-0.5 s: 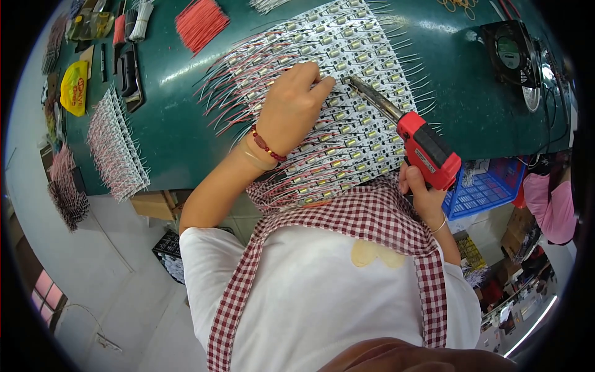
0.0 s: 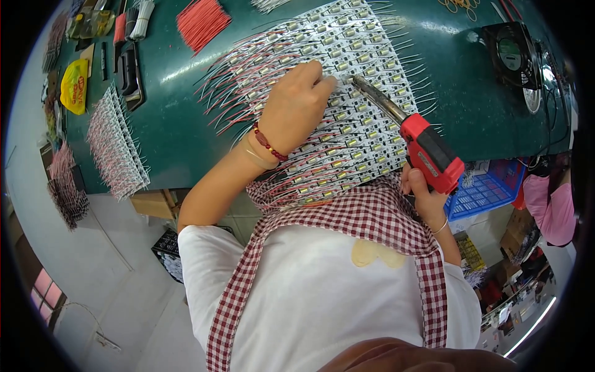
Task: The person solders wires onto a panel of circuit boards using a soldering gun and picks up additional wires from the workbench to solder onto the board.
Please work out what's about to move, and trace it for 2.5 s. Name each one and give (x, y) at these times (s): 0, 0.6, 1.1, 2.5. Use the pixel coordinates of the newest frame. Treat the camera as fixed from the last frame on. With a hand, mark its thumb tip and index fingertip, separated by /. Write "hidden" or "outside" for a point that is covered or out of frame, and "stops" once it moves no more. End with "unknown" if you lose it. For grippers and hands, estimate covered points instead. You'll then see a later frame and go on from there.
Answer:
red and black soldering gun: (421, 142) (425, 143) (436, 138) (420, 135)
thin white wires: hidden hidden (329, 85) (390, 165)
left hand: (326, 89)/(332, 83) (327, 90)/(333, 84) (321, 87)/(324, 78) (376, 172)/(375, 168)
right hand: (404, 174)/(404, 164) (411, 171)/(407, 174) (424, 172)/(421, 145) (387, 170)/(394, 159)

